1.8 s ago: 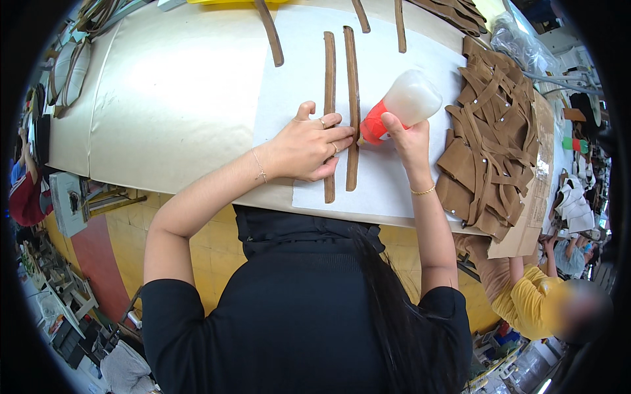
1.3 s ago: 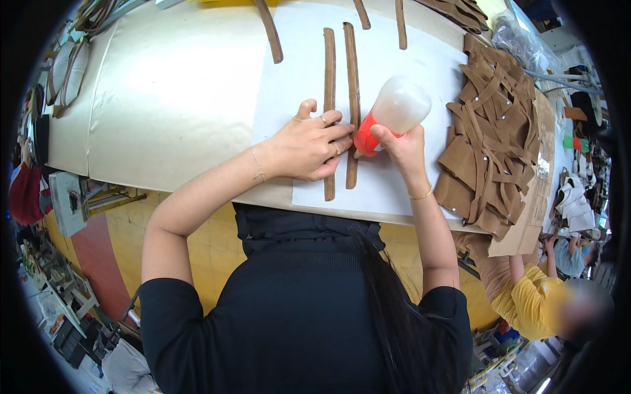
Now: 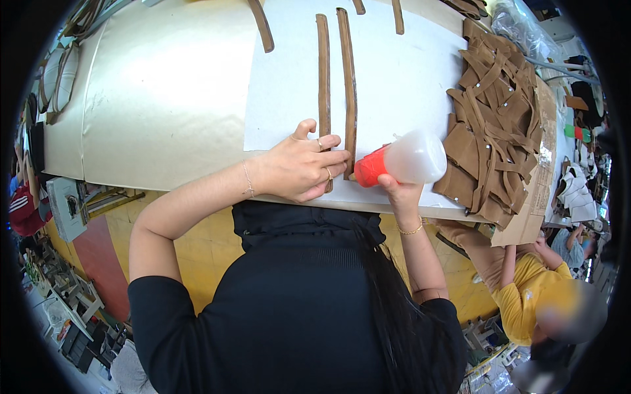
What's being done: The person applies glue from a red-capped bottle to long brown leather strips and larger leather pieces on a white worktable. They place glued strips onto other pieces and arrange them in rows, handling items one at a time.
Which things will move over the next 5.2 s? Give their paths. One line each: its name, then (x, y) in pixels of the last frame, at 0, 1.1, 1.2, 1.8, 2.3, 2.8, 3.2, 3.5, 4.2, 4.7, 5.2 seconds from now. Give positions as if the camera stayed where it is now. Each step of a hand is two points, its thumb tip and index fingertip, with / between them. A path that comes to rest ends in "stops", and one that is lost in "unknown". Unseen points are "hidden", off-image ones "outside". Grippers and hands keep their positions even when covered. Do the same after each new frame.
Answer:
red-capped glue bottle: (398, 163) (451, 122) (448, 118) (444, 115) (445, 114) (442, 114) (445, 115) (445, 115) (445, 117) (439, 118) (435, 118)
narrow folded brown leather strip: (324, 101) (324, 101) (324, 101) (327, 91) (333, 83) (330, 65) (308, 58) (316, 27) hidden (449, 19) outside
left hand: (321, 182)/(342, 167) (305, 37)/(305, 24) (308, 35)/(307, 21) (314, 31)/(314, 21) (317, 27)/(317, 4) (289, 14)/outside outside outside unknown
right hand: (375, 177)/(389, 147) (474, 128)/(447, 109) (471, 126)/(445, 107) (465, 120)/(436, 102) (466, 122)/(437, 102) (463, 120)/(436, 102) (466, 120)/(439, 102) (466, 123)/(438, 103) (465, 123)/(437, 103) (458, 123)/(431, 104) (456, 127)/(419, 109)

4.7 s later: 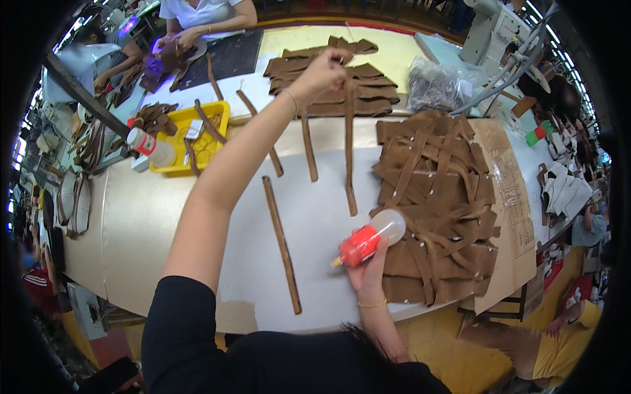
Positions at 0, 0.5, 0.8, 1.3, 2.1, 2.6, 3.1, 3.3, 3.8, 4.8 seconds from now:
narrow folded brown leather strip: (349, 146) (336, 128) stops
narrow folded brown leather strip: (270, 150) (270, 150) (270, 150) (270, 150) (270, 150) (270, 150) (261, 128) (261, 129) (257, 126) (257, 126)
left hand: (346, 76)/(345, 56) (321, 62)/(312, 49) (312, 128)/(305, 130) (263, 139)/(264, 134) (288, 90)/(290, 89) (267, 155)/(276, 142) (263, 160)/(279, 144) (260, 160)/(280, 147) (257, 181)/(259, 164) (277, 194)/(269, 156)
right hand: (388, 237)/(363, 228) (384, 243)/(353, 237) (389, 241)/(361, 233) stops

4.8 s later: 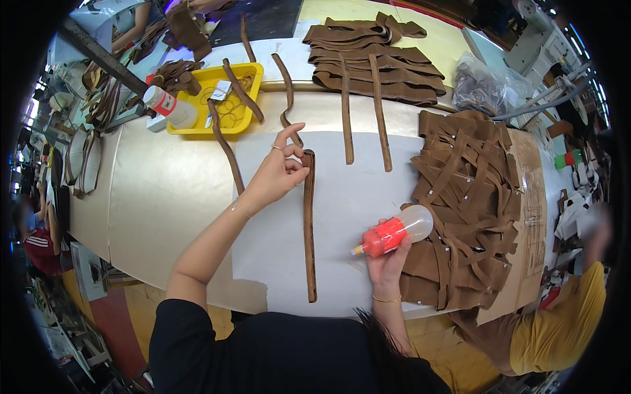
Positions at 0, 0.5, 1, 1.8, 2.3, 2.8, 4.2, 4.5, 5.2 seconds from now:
red-capped glue bottle: (395, 231) (399, 234) (401, 236) (410, 242) (407, 239) (401, 234) (462, 270) (460, 270) (462, 260)
narrow folded brown leather strip: (309, 225) (358, 189) (408, 129) (360, 126) (357, 111) (362, 105) stops
flat brown leather strap: hidden hidden hidden hidden hidden hidden (449, 165) (463, 149) (217, 178)
left hand: (306, 172)/(302, 130) (378, 135)/(393, 92) (404, 105)/(430, 30) (361, 70)/(364, 37) (353, 50)/(347, 25) (351, 71)/(341, 70) (428, 192)/(450, 159) (439, 158)/(456, 119) unknown
right hand: (413, 236)/(389, 219) (417, 238)/(390, 222) (419, 241)/(387, 224) (431, 251)/(397, 229) (428, 249)/(393, 229) (420, 241)/(388, 223) (476, 284)/(456, 254) (474, 283)/(455, 254) (480, 277)/(462, 246)

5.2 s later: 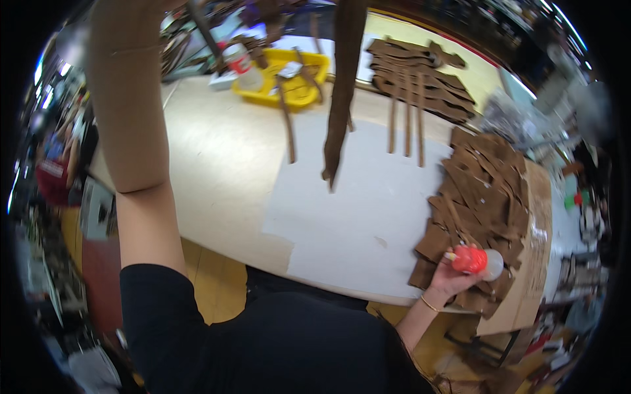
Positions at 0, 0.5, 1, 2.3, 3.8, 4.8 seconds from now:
red-capped glue bottle: (476, 262) (470, 233) (465, 229) (482, 276) (488, 240) (471, 221)
flat brown leather strap: (343, 89) (172, 109) (205, 132) (213, 136) stops
flat brown leather strap: hidden hidden hidden (493, 208) (127, 111) (191, 147)
right hand: (490, 280)/(477, 251) (486, 245)/(467, 216) (481, 240)/(460, 214) (489, 292)/(479, 260) (500, 247)/(487, 225) (485, 224)/(469, 205)

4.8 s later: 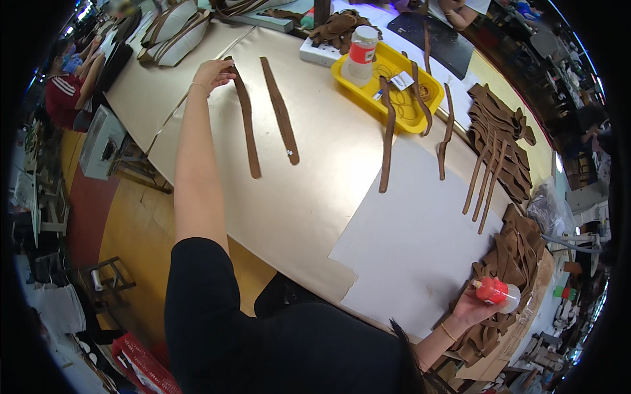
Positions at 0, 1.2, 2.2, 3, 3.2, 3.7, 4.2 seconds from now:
red-capped glue bottle: (497, 294) (479, 350) (490, 342) (498, 290) (496, 288) (494, 299) (487, 337)
pair of flat brown leather straps: hidden (486, 249) (563, 235) (225, 162) stops
left hand: (230, 60)/(228, 62) (493, 230)/(493, 222) unknown
right hand: (507, 302)/(499, 279) (482, 363)/(484, 338) (493, 356)/(495, 328) (508, 300)/(498, 271) (506, 299)/(495, 270) (502, 317)/(495, 286) (490, 350)/(492, 324)

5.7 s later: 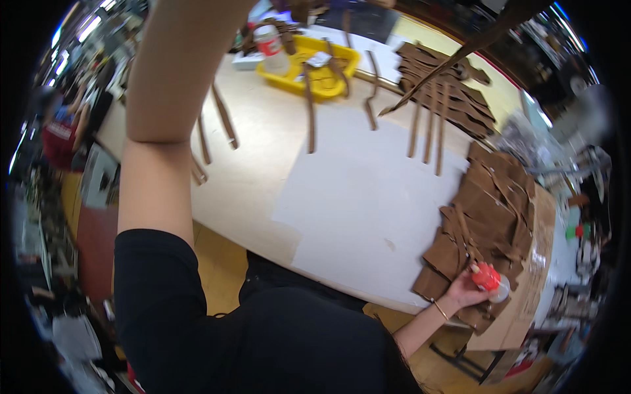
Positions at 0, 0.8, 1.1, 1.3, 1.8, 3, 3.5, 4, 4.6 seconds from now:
flat brown leather strap: (458, 54) (229, 161) (242, 113) (245, 106) stops
flat brown leather strap: hidden hidden hidden hidden (516, 197) (527, 202) (363, 100) (211, 212) (192, 175)
left hand: outside (225, 105)/(231, 103) (234, 64)/(237, 64) (225, 45)/(223, 43) (440, 143)/(438, 140) (534, 154)/(534, 151) (334, 25)/outside (172, 172)/(172, 134) (150, 154)/(145, 147)

